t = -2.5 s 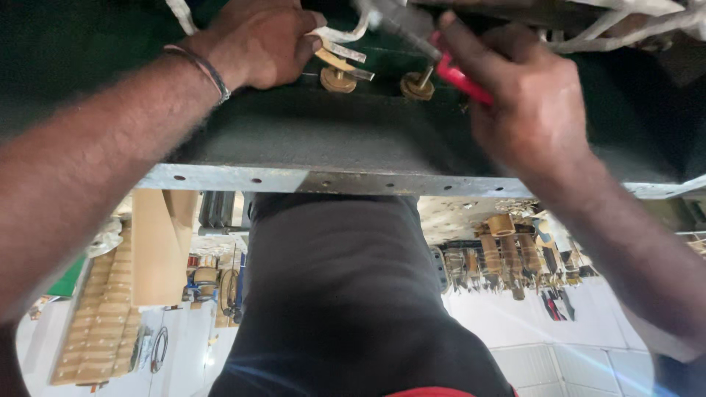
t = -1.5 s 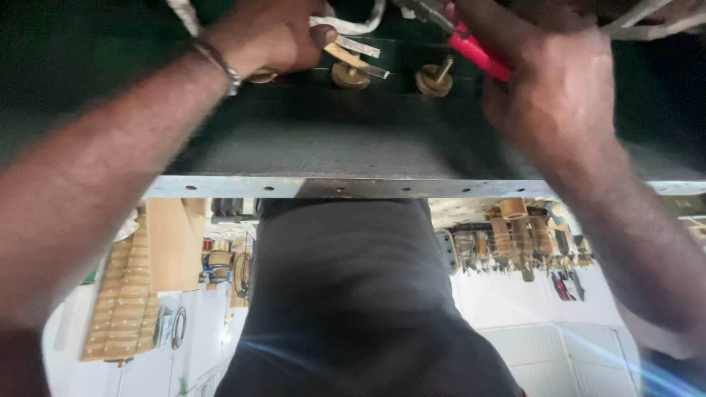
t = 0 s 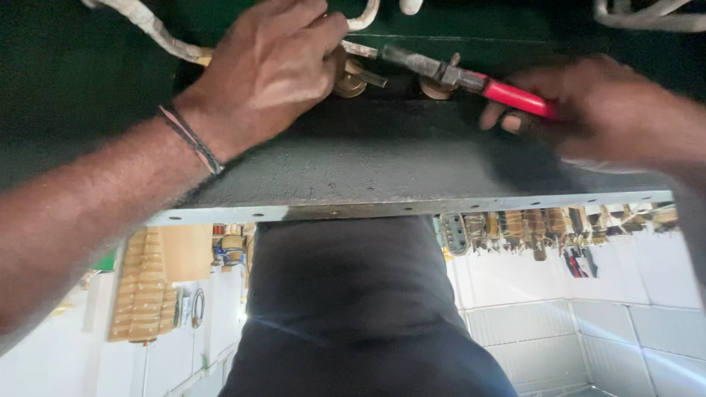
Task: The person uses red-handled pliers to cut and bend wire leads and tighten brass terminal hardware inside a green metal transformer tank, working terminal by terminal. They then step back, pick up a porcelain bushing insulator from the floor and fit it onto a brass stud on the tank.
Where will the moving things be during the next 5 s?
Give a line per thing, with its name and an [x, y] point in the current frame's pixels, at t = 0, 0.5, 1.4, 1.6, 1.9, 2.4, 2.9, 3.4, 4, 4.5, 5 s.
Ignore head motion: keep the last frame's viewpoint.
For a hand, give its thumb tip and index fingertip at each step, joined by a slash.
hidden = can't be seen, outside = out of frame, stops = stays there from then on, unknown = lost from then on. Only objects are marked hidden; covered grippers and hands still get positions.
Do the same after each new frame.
red-handled pliers: [485, 87] [467, 82] [457, 120] [461, 129] [473, 113] [481, 89] [487, 74] [539, 86] [461, 34] [444, 28] [422, 11]
pair of paper-wrapped flat wire leads: [353, 60] [357, 60] [350, 60] [355, 65] [353, 64] [345, 60] [342, 57] [345, 50] [349, 52] [348, 49] [215, 41]
left hand: [321, 63]/[312, 59] [325, 61]/[316, 63] [353, 42]/[348, 29] [364, 51]/[358, 39] [358, 49]/[351, 54] [341, 66]/[354, 53] [335, 79]/[350, 49] [336, 60]/[331, 44] [348, 86]/[343, 38] [352, 77]/[333, 39] [409, 82]/outside
right hand: [523, 130]/[500, 114] [499, 113]/[485, 105] [483, 158]/[491, 146] [487, 167]/[505, 162] [499, 151]/[498, 137] [534, 104]/[542, 79] [527, 116]/[536, 72] [567, 127]/[530, 97] [496, 21]/outside [501, 48]/outside [482, 20]/outside

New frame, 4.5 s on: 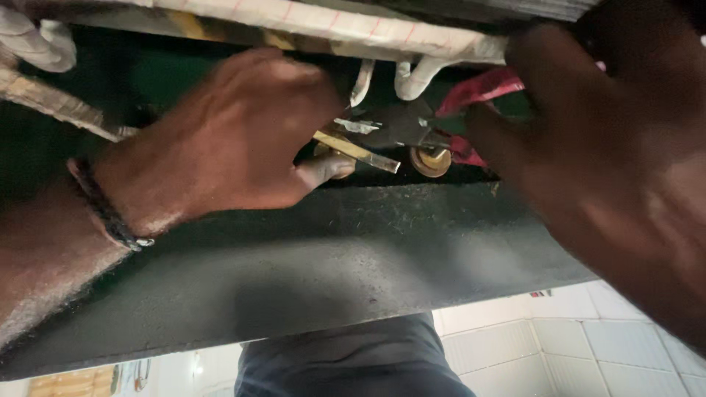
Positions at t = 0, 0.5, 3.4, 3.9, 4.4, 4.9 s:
red-handled pliers: [443, 125] [430, 116] [452, 118] [474, 153] [577, 183] [554, 182]
pair of paper-wrapped flat wire leads: [340, 139] [185, 145] [185, 145] [270, 141] [327, 138] [319, 136]
left hand: [340, 162]/[320, 123] [412, 182]/[435, 84] [580, 78]/[567, 75] [492, 85]/[462, 71] [288, 122]/[307, 115] [263, 135]/[303, 121]
right hand: [506, 151]/[500, 102] [493, 129]/[500, 91] unknown

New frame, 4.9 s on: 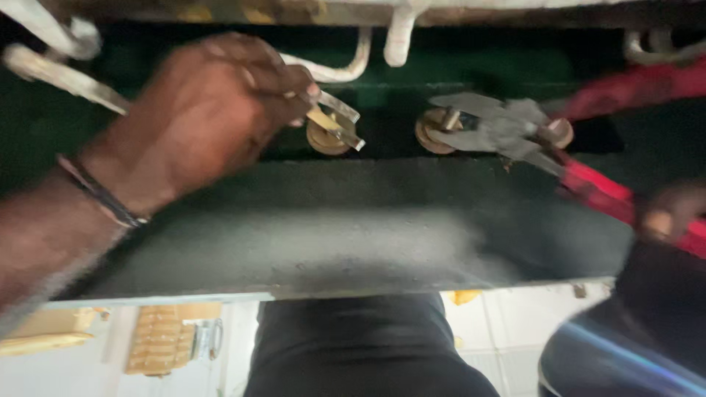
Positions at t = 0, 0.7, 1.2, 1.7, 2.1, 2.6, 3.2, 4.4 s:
red-handled pliers: [560, 141] [419, 107] [384, 113] [443, 96] [391, 106] [402, 127] [505, 117] [402, 108]
pair of paper-wrapped flat wire leads: [322, 110] [338, 112] [336, 116] [339, 119] [340, 118] [331, 112] [322, 100] [350, 96]
left hand: [270, 112]/[306, 97] [281, 112]/[323, 93] [285, 120]/[323, 100] [302, 126]/[319, 116] [310, 115]/[326, 102] [301, 123]/[316, 96] [284, 126]/[280, 54] [327, 97]/[316, 77]
right hand: outside/[690, 210] [610, 113]/[542, 107] [622, 75]/[520, 96] outside/[585, 129] unknown

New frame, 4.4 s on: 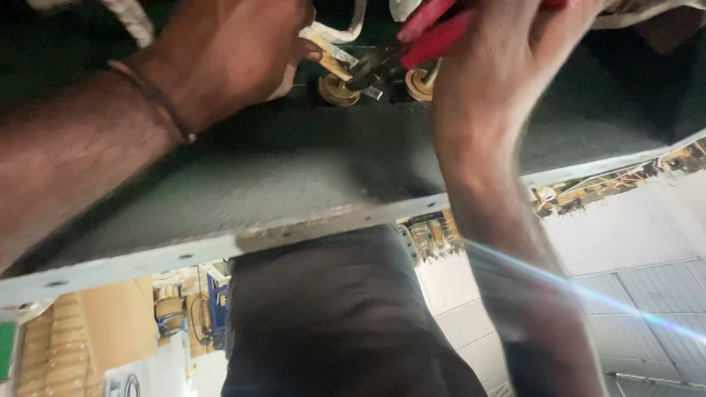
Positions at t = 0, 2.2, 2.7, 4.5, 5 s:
pair of paper-wrapped flat wire leads: [329, 57] [345, 55] [348, 58] [345, 63] [337, 63]
left hand: [313, 55]/[298, 37] [317, 40]/[318, 30] [319, 45]/[320, 41] [315, 45]/[320, 43] [314, 49]/[318, 46]

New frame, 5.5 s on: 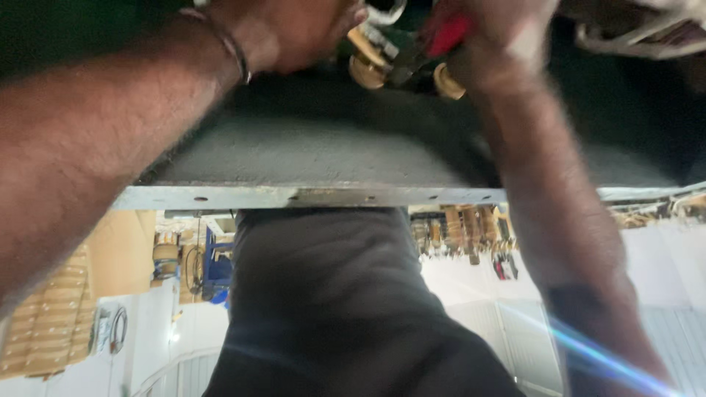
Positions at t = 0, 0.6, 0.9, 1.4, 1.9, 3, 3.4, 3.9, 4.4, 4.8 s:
red-handled pliers: [436, 35] [443, 27] [455, 64] [450, 78] [494, 94] [505, 27] [458, 32] [433, 37] [497, 21] [444, 43]
pair of paper-wrapped flat wire leads: [366, 42] [362, 37] [367, 51] [363, 53] [365, 51] [362, 62] [358, 60] [351, 63] [354, 62] [360, 71]
left hand: [360, 17]/[345, 18] [347, 29]/[349, 10] [346, 38]/[334, 19] [356, 37]/[331, 17] [364, 29]/[328, 14] [340, 51]/[331, 30] [336, 53]/[324, 34] [332, 58]/[333, 35] [326, 54]/[323, 25] [341, 47]/[343, 29]
right hand: [454, 18]/[482, 3] outside [505, 91]/outside [495, 103]/outside [565, 117]/[689, 42] [603, 57]/[630, 19] [585, 30]/[578, 4] [566, 32]/[523, 21] [675, 25]/[551, 44] [599, 31]/[526, 27]

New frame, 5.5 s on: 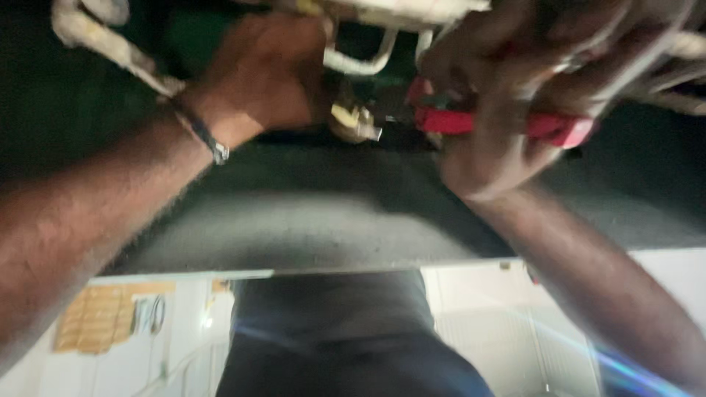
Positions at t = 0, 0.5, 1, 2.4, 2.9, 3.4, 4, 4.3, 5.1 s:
red-handled pliers: [424, 107] [471, 90] [554, 155] hidden [432, 119] [397, 90] [404, 109] [415, 112] [443, 83]
pair of paper-wrapped flat wire leads: [344, 111] [344, 101] [359, 97] [347, 107] [337, 102] [333, 102] [328, 97] [336, 100] [341, 106]
left hand: [346, 87]/[325, 62] [331, 88]/[317, 55] [344, 102]/[369, 63] [339, 121]/[376, 84] [309, 104]/[329, 51] [311, 114]/[320, 54] [311, 123]/[317, 52] [323, 108]/[325, 63] [319, 94]/[341, 58]
right hand: [500, 82]/[528, 43] [596, 57]/[583, 23] [684, 182]/[645, 137] unknown

